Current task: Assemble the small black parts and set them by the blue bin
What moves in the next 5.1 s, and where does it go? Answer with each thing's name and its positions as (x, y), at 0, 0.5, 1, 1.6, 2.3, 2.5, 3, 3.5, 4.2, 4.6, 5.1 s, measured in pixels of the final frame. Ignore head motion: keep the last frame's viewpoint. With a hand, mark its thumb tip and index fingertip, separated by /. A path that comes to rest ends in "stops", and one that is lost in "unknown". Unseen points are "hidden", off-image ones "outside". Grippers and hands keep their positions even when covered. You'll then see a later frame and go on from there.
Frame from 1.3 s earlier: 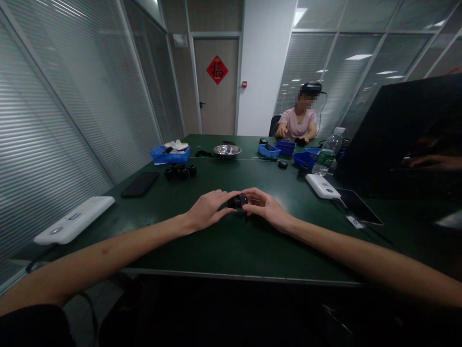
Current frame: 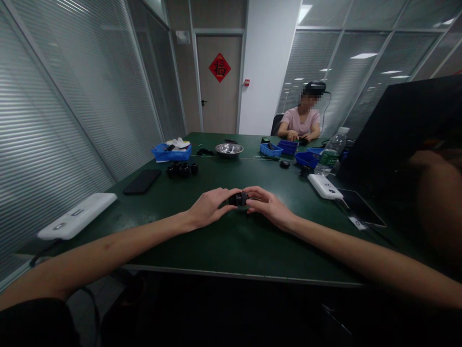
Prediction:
left hand: (234, 207)/(241, 191) (235, 207)/(241, 191) (235, 208)/(242, 192) (236, 208)/(241, 191) (233, 202)/(233, 190) (233, 206)/(235, 195) (232, 206)/(233, 196) (233, 207)/(235, 196) (234, 208)/(237, 196) (236, 210)/(238, 200) (236, 211)/(238, 202)
right hand: (248, 201)/(244, 192) (247, 199)/(243, 194) (247, 200)/(242, 196) (247, 205)/(244, 194) (249, 205)/(250, 189) (249, 204)/(249, 191) (249, 208)/(247, 193) (250, 207)/(247, 193) (251, 205)/(245, 190) (245, 204)/(239, 190) (242, 205)/(236, 197)

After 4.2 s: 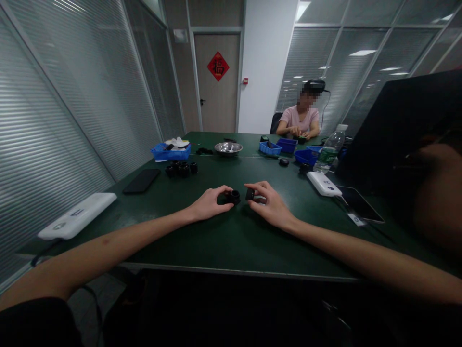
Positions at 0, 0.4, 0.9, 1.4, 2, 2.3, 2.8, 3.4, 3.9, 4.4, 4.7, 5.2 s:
black ring cap: (250, 194) (242, 194) (238, 196) (231, 190) hidden hidden hidden hidden hidden hidden hidden hidden
black cylindrical part with cap: (303, 170) (303, 170) (303, 170) (303, 170) (303, 170) (303, 170) (303, 170) (300, 171) (298, 170) (246, 191) (232, 204) (231, 198)
left hand: (233, 206)/(236, 195) (235, 208)/(238, 199) (236, 209)/(238, 200) (231, 200)/(228, 193) (198, 175)/(191, 177) (197, 175)/(190, 178) (196, 178)/(190, 184) (212, 185)/(202, 193) (212, 185)/(202, 193) (225, 197)/(217, 200) (235, 213)/(226, 206) (232, 208)/(235, 195)
right hand: (250, 203)/(244, 188) (245, 202)/(239, 188) (242, 203)/(235, 195) (243, 202)/(240, 185) (242, 204)/(237, 190) (243, 206)/(237, 194) (271, 178)/(270, 167) (294, 175)/(300, 163) (294, 173)/(297, 164) (250, 196)/(241, 187) (240, 208)/(230, 200) (241, 203)/(238, 193)

